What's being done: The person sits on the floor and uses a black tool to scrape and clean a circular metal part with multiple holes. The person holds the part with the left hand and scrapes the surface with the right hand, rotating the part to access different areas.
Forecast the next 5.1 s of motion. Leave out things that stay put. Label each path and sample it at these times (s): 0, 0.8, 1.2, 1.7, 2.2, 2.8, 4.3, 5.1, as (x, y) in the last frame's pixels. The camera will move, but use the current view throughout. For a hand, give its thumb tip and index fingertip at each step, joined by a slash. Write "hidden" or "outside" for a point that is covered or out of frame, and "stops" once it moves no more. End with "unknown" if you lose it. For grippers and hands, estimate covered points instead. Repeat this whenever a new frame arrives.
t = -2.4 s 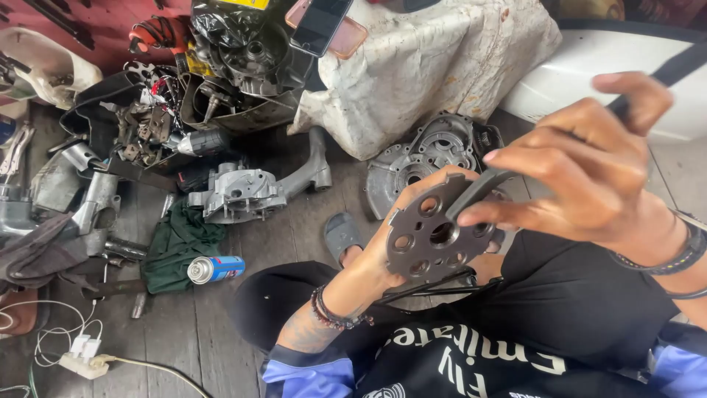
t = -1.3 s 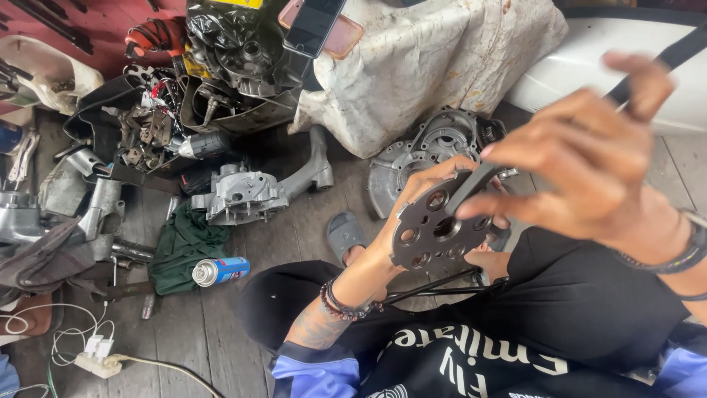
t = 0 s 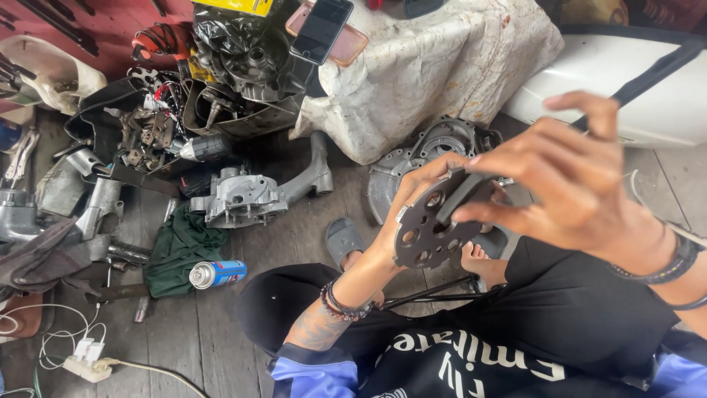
round metal plate with holes: (444, 219) (443, 220) (443, 221) (446, 218) (472, 207) (456, 220) stops
long black scraping tool: (569, 135) (567, 115) (551, 132) (550, 134) (574, 117) (580, 132) (580, 126) (574, 135)
left hand: (440, 173)/(484, 180) (449, 168)/(483, 174) (455, 170)/(484, 174) (460, 166)/(488, 174) (451, 161)/(495, 168) (494, 205)/(521, 184) (466, 184)/(499, 204) (473, 186)/(514, 193)
right hand: (450, 211)/(478, 165) (469, 182)/(503, 139) (457, 207)/(481, 160) (450, 202)/(478, 156) (478, 180)/(508, 137) (465, 207)/(497, 162) (479, 202)/(506, 157) (466, 220)/(492, 172)

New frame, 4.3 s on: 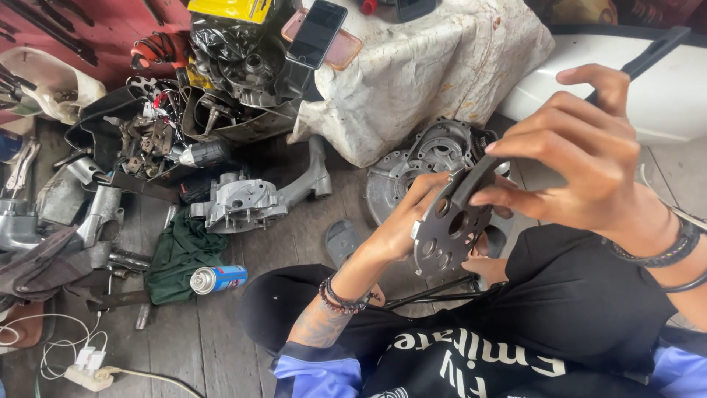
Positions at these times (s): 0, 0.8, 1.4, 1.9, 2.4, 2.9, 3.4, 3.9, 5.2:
long black scraping tool: (563, 119) (557, 128) (571, 120) (559, 132) (558, 127) (550, 123) (536, 138) (529, 138) (539, 154)
left hand: (457, 179)/(490, 198) (464, 181)/(504, 187) (462, 183)/(487, 211) (461, 177)/(504, 200) (460, 173)/(503, 181) (454, 175)/(488, 176) (456, 177)/(486, 180) (456, 174)/(483, 186) (453, 182)/(486, 180)
right hand: (469, 196)/(495, 152) (457, 214)/(481, 167) (465, 205)/(490, 160) (457, 221)/(485, 174) (463, 216)/(487, 168) (475, 199)/(498, 146) (466, 231)/(483, 176) (461, 232)/(480, 178) (467, 250)/(486, 193)

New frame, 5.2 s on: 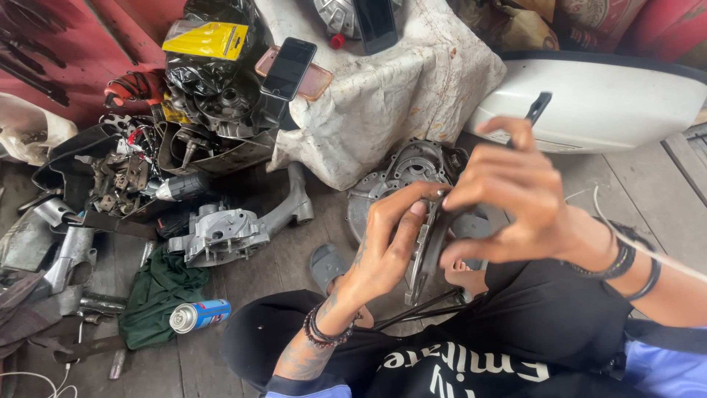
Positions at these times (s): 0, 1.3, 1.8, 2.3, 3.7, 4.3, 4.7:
long black scraping tool: (492, 171) (505, 152) (509, 154) (509, 162) (523, 156) (519, 159) (528, 143)
left hand: (420, 201)/(450, 196) (415, 193)/(435, 231) (422, 197)/(438, 221) (426, 203)/(444, 223) (429, 208)/(443, 233) stops
right hand: (437, 263)/(450, 209) (440, 238)/(454, 189) (441, 244)/(457, 196) (440, 250)/(460, 202) (450, 249)/(465, 198) (446, 256)/(466, 203) (450, 232)/(470, 181)

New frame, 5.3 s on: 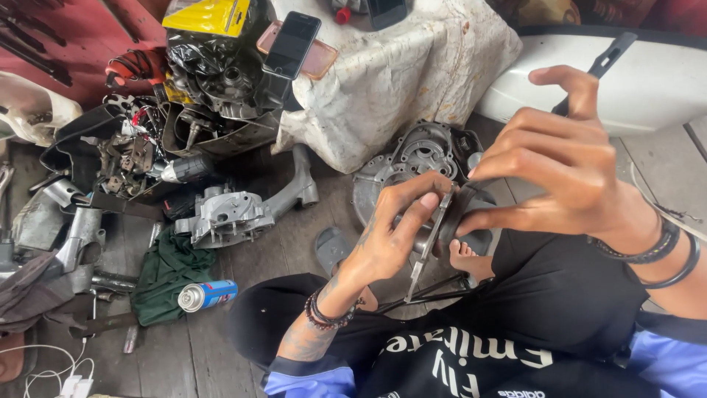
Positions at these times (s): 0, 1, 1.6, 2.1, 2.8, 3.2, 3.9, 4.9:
round metal plate with holes: (430, 241) (431, 226) (417, 213) (415, 211) (413, 209) (418, 210) (421, 211) (407, 211)
long black scraping tool: (532, 135) (504, 146) (470, 169) (463, 175) (462, 177) (465, 179) (466, 178) (467, 172)
left hand: (434, 191)/(444, 212) (424, 182)/(446, 192) (407, 171)/(436, 166) (401, 168)/(430, 163) (399, 167)/(428, 163) (402, 170)/(432, 163) (409, 172)/(440, 170) (410, 175)/(432, 169)
right hand: (451, 229)/(479, 174) (440, 243)/(456, 186) (433, 267)/(441, 207) (434, 253)/(442, 198) (433, 248)/(441, 197) (435, 257)/(445, 207) (433, 252)/(446, 203) (425, 264)/(439, 211)

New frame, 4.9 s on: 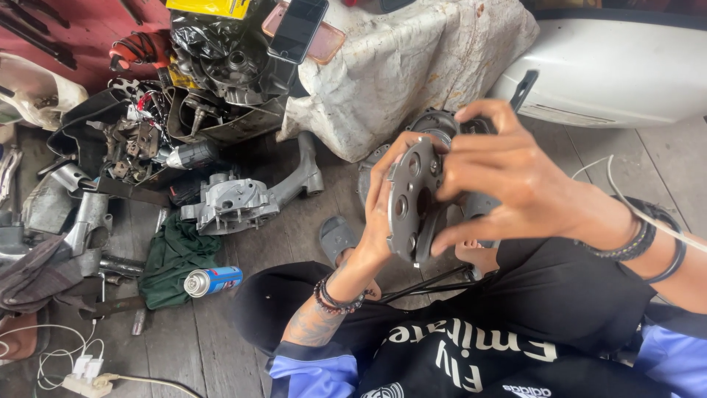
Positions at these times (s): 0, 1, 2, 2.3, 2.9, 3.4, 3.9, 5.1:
round metal plate with holes: (413, 200) (418, 209) (421, 209) (419, 207) (425, 210) (417, 204) (417, 191) (382, 146)
long black scraping tool: (477, 160) (488, 158) (495, 154) (481, 176) (483, 169) (489, 162) (507, 158) (437, 88)
left hand: (417, 163)/(441, 156) (411, 160)/(450, 164) (405, 160)/(449, 165) (403, 156)/(446, 162) (411, 158)/(450, 165) (403, 156)/(444, 153) (389, 201)/(422, 121) (367, 115)/(346, 97)
right hand: (430, 254)/(447, 200) (432, 255)/(455, 211) (431, 251)/(463, 206) (428, 274)/(454, 232) (432, 268)/(456, 221) (435, 253)/(456, 210) (447, 179)/(460, 158) (393, 113)/(407, 99)

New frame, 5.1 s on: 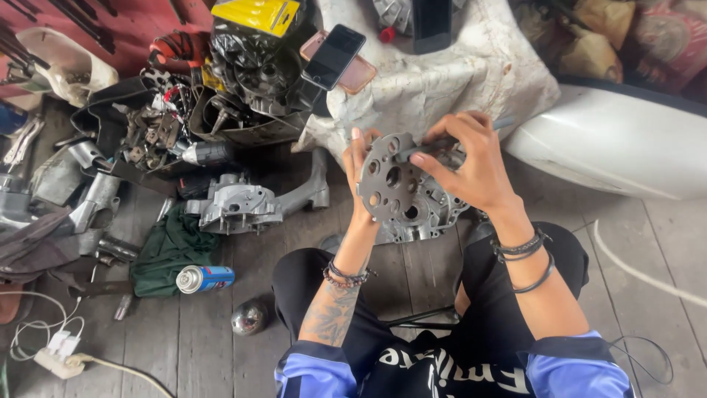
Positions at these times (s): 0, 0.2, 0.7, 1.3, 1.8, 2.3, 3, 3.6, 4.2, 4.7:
round metal plate with holes: (391, 178) (389, 181) (387, 179) (384, 173) (410, 194) (398, 198) (398, 201) (403, 200) stops
long black scraping tool: (455, 139) (452, 133) (446, 125) (433, 143) (479, 126) (477, 145) (450, 183) (444, 193) (438, 181) (438, 172)
left hand: (381, 148)/(364, 126) (373, 132)/(402, 149) (379, 140)/(396, 149) (386, 143)/(387, 151) (394, 151)/(411, 158) (395, 156)/(416, 168) (391, 155)/(412, 169) (399, 154)/(414, 167) (400, 146)/(414, 166) (403, 151)/(414, 172)
right hand: (411, 154)/(426, 144) (404, 164)/(421, 145) (401, 160)/(420, 140) (391, 183)/(409, 160) (451, 139)/(460, 126) (438, 175)/(450, 163) (418, 190)/(435, 181) (416, 188)/(439, 201) (416, 177)/(433, 188) (418, 171)/(430, 177)

